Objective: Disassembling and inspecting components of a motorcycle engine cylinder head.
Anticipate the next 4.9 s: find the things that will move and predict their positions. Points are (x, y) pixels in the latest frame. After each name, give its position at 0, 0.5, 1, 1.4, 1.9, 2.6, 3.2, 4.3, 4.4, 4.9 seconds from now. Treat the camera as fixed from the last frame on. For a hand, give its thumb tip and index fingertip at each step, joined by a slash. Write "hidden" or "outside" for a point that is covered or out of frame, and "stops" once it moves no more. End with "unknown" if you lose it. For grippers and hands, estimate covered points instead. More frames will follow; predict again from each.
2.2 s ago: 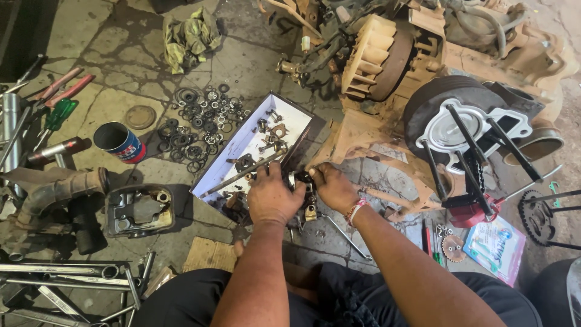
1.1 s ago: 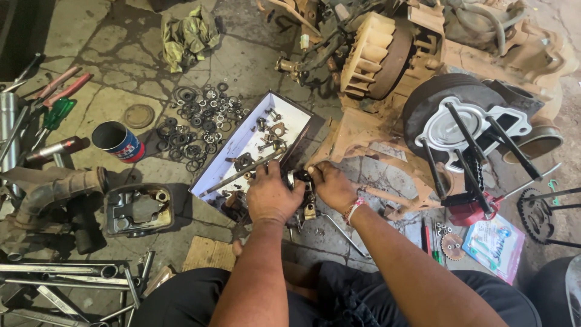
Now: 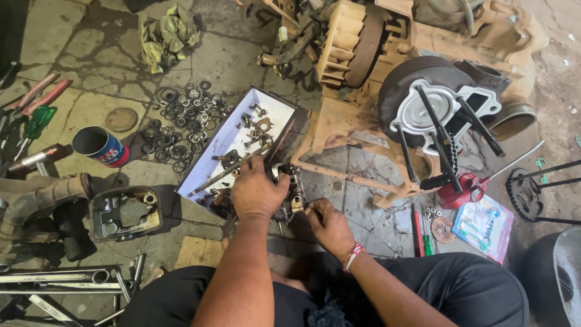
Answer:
metal cylinder head: (282, 195) (282, 195) (283, 195) (282, 195) (282, 195) (282, 193) (283, 192) (287, 197) (293, 198) (297, 215)
silver ring spanner: hidden hidden hidden hidden hidden hidden (355, 230) (427, 264) stops
dark cloth rag: (328, 314) (328, 314) (328, 314) (328, 314) (328, 314) (328, 314) (328, 314) outside outside (381, 289)
left hand: (285, 176)/(256, 157) (285, 176)/(256, 158) (286, 177)/(256, 158) (285, 177)/(255, 159) (284, 176)/(256, 158) (285, 176)/(256, 158) (285, 175)/(257, 158) (288, 171)/(251, 152) (293, 172)/(251, 152) (349, 247)/(356, 254)
right hand: (308, 211)/(312, 207) (308, 210)/(312, 207) (309, 208)/(313, 206) (308, 208)/(312, 208) (308, 208)/(312, 207) (309, 207)/(313, 206) (333, 207)/(334, 206) (353, 322)/(342, 301) (350, 321)/(338, 306) (365, 302)/(361, 284)

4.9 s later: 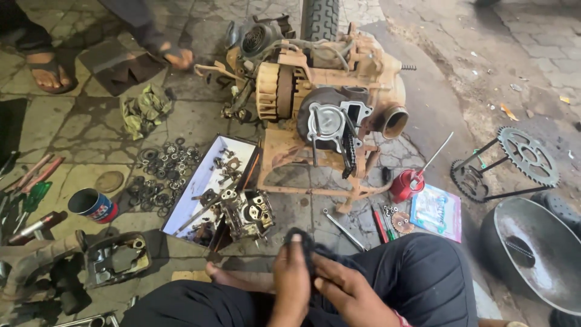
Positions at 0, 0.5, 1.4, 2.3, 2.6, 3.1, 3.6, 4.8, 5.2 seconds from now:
dark cloth rag: (304, 250) (355, 226) hidden hidden (356, 308) stops
small metal dowel pin: hidden hidden hidden (205, 181) (254, 199) (295, 224) (323, 218) (353, 140) (350, 134)
left hand: (305, 240)/(315, 248) (303, 247)/(347, 238) (169, 177)/(207, 168) (169, 177)/(201, 162) (211, 182)/(254, 176) (240, 212)/(296, 199) (306, 227)/(315, 207) (319, 237)/(310, 215) (320, 237)/(306, 211)
right hand: (323, 284)/(319, 270) (368, 236)/(361, 238) (364, 297)/(347, 284) (364, 290)/(371, 282) (347, 272)/(351, 255) (294, 244)/(299, 224) (330, 225)/(320, 213) (357, 149)/(361, 136) (345, 140)/(350, 119)

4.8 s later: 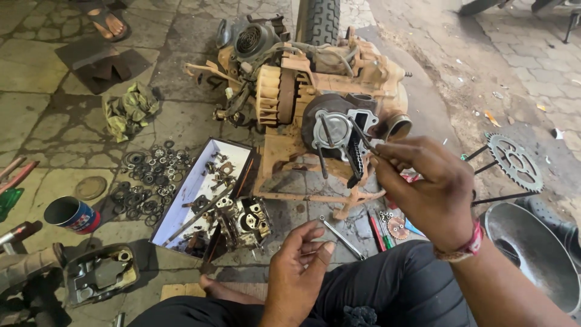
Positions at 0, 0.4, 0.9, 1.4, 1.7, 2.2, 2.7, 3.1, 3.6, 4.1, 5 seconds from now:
small metal dowel pin: (373, 150) (366, 143) (355, 130) (346, 119) (345, 116) hidden hidden hidden hidden hidden hidden
left hand: (330, 248)/(319, 224) (332, 248)/(315, 220) (335, 253)/(316, 223) (336, 253)/(316, 222) (337, 255)/(316, 224) (334, 254)/(313, 220) (332, 251)/(313, 227) (317, 235)/(304, 217) (316, 153)/(313, 139) (313, 154)/(315, 136) (279, 199)/(258, 178)
right hand: (377, 159)/(382, 146) (361, 149)/(367, 128) (353, 146)/(362, 125) (344, 128)/(353, 119) (343, 124)/(351, 116) (343, 123)/(349, 115) (370, 159)/(380, 125) (388, 183)/(393, 170) (387, 173)/(388, 165) (368, 140)/(371, 134) (399, 207)/(401, 201)

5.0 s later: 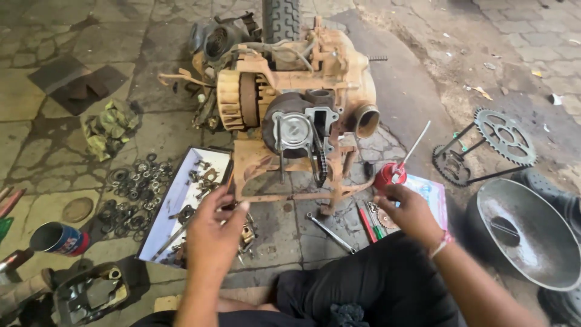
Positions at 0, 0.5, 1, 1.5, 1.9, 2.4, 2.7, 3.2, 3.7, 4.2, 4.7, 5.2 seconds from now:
metal cylinder head: (241, 232) (238, 229) (237, 229) (307, 293) (319, 309) (320, 265) (261, 288) (111, 285) (87, 287) (67, 291) (87, 277) (116, 265)
dusty scooter engine with wheel and stand: (295, 95) (295, 95) (295, 95) (295, 95) (295, 95) (295, 95) (295, 95) (320, 95) (324, 93) (310, 106) (293, 110) (284, 114)
left hand: (246, 204)/(226, 185) (240, 217)/(224, 232) (240, 217)/(225, 225) (311, 294)/(300, 246) outside/(316, 270) (280, 272)/(308, 254) (205, 286)/(232, 261) (35, 320)/(84, 262) outside/(82, 262) outside/(66, 264) (19, 314)/(68, 248) (47, 300)/(88, 245)
right hand: (380, 199)/(384, 191) (364, 210)/(364, 208) (362, 208)/(361, 207) (331, 300)/(316, 220) outside/(323, 287) (323, 288)/(347, 254) (329, 319)/(321, 266) (338, 213)/(351, 195) (329, 209)/(341, 179) (311, 223)/(325, 220) (296, 230)/(317, 226) (289, 236)/(308, 224)

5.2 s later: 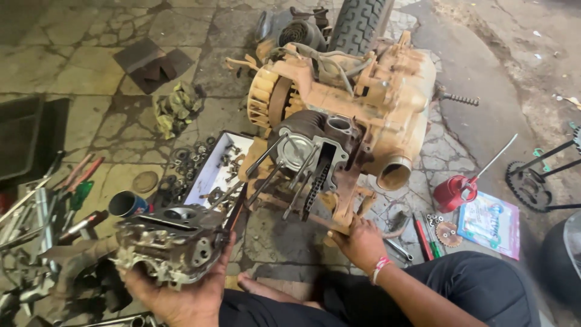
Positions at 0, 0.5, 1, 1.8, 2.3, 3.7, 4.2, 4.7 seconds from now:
metal cylinder head: (172, 245) (174, 244) (179, 246) (183, 251) (189, 249) hidden hidden hidden
left hand: (118, 269)/(151, 222) (120, 269)/(160, 228) (125, 267)/(165, 224) (127, 266)/(168, 225) (132, 265)/(171, 224) unknown
right hand: (331, 235)/(351, 225) (338, 250)/(348, 233) (282, 220)/(311, 220) (287, 226)/(303, 224) (281, 230)/(291, 222) (369, 190)/(349, 190) (361, 195)/(341, 194) (362, 197)/(343, 195)

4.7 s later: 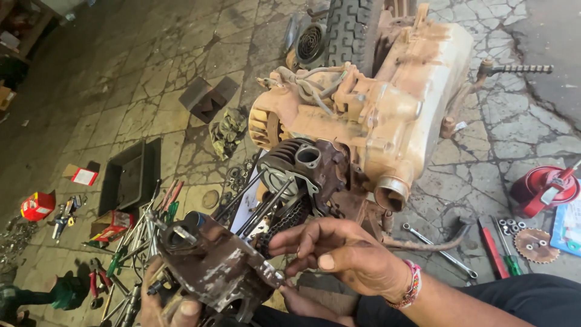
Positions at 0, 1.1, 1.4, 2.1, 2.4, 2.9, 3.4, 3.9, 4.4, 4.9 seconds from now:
metal cylinder head: hidden (236, 245) (240, 246) (228, 254) (228, 254) (227, 259) (226, 264) (232, 245) (240, 244) (265, 252)
right hand: (323, 259)/(307, 254) (323, 255)/(305, 250) (322, 260)/(302, 249) (295, 255)/(290, 263) (295, 244)/(291, 254) (285, 256)/(286, 268) (306, 241)/(300, 255) (303, 238)/(299, 243) (307, 243)/(303, 246) (333, 251)/(338, 267)

